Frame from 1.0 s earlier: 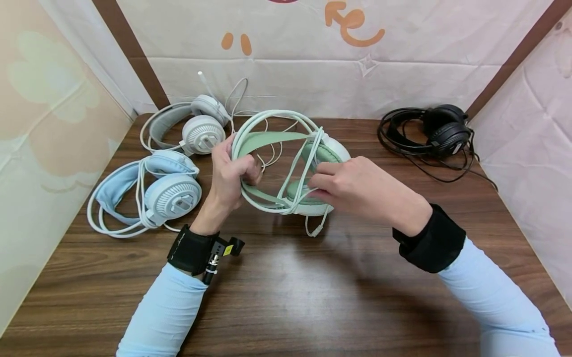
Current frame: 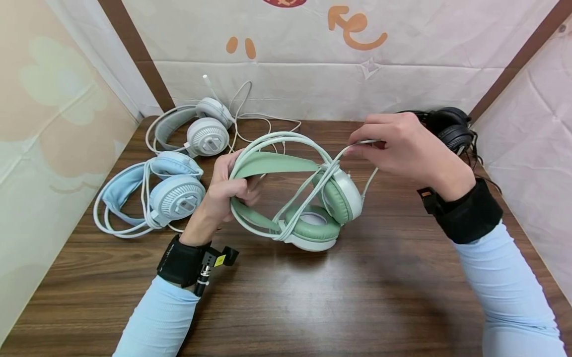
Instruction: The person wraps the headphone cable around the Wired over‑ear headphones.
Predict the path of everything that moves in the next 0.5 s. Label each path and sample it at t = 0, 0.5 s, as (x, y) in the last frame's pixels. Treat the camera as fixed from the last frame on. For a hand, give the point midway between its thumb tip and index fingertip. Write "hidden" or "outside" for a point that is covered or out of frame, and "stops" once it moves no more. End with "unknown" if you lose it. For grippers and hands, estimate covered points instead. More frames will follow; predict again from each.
right hand: (338, 152) (362, 130)

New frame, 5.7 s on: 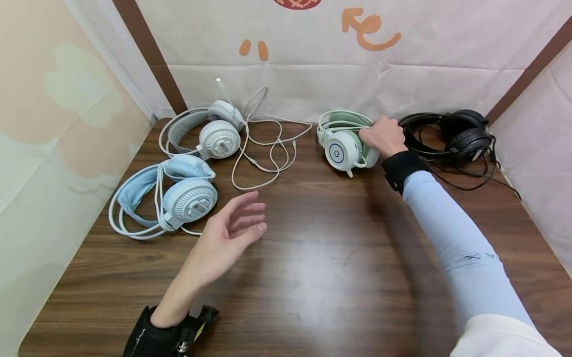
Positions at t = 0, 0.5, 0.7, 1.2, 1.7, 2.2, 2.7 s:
black headphones: (447, 137) (447, 137) (446, 142) (409, 216) (339, 194) (290, 179) (324, 209)
left hand: (251, 209) (259, 220) (262, 224) (289, 233) (272, 184) (228, 172) (255, 206)

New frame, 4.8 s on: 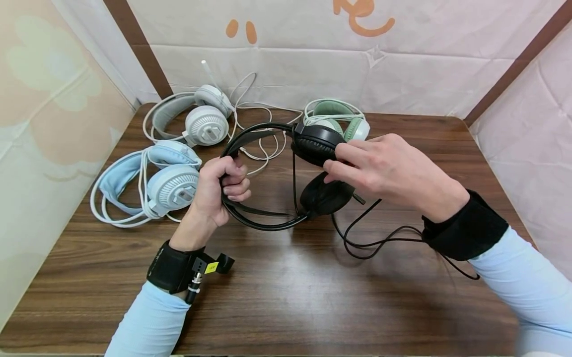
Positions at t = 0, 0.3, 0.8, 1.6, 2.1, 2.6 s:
black headphones: hidden (291, 179) (301, 201) (303, 216) (303, 222) (291, 170)

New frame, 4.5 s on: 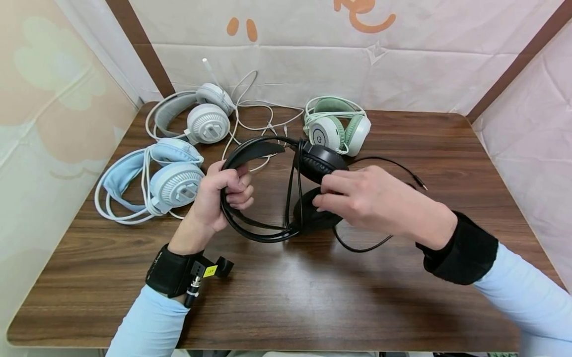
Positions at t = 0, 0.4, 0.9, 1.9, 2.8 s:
black headphones: (288, 188) (293, 195) (303, 205) (302, 219) (302, 197)
left hand: (224, 185) (230, 193) (237, 205) (239, 218) (208, 202)
right hand: (312, 202) (309, 190) (321, 159) (367, 98) (343, 128)

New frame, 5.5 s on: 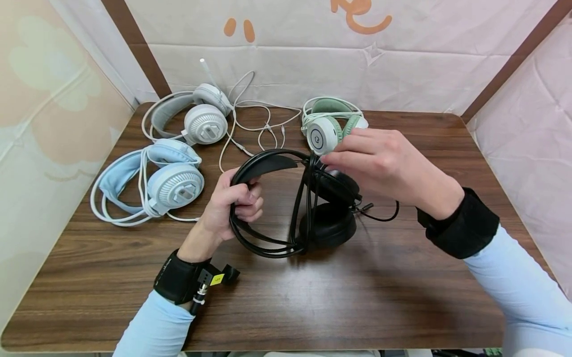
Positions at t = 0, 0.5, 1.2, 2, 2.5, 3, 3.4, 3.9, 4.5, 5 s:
black headphones: (299, 202) (306, 208) (307, 215) (305, 200) (279, 165) (274, 160) (263, 157) (254, 160) (276, 173) (293, 190)
left hand: (240, 196) (252, 203) (244, 209) (222, 201) (196, 183) (188, 178) (184, 177) (191, 180) (216, 190) (240, 202)
right hand: (318, 164) (318, 152) (334, 134) (352, 134) (352, 160) (330, 191) (310, 226) (316, 224) (314, 203) (316, 184)

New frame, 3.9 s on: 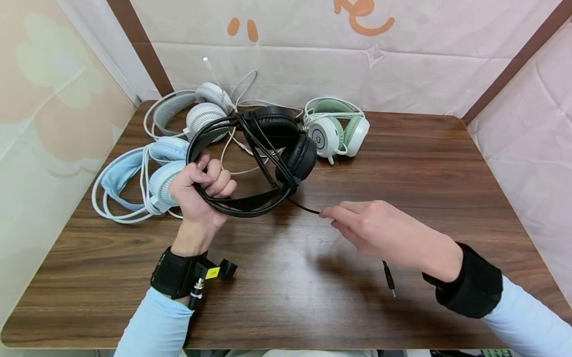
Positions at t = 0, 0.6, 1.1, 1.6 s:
black headphones: (256, 159) (278, 173) (295, 190) (312, 205)
left hand: (193, 178) (218, 188) (242, 200) (258, 211)
right hand: (318, 223) (315, 202) (317, 184) (323, 178)

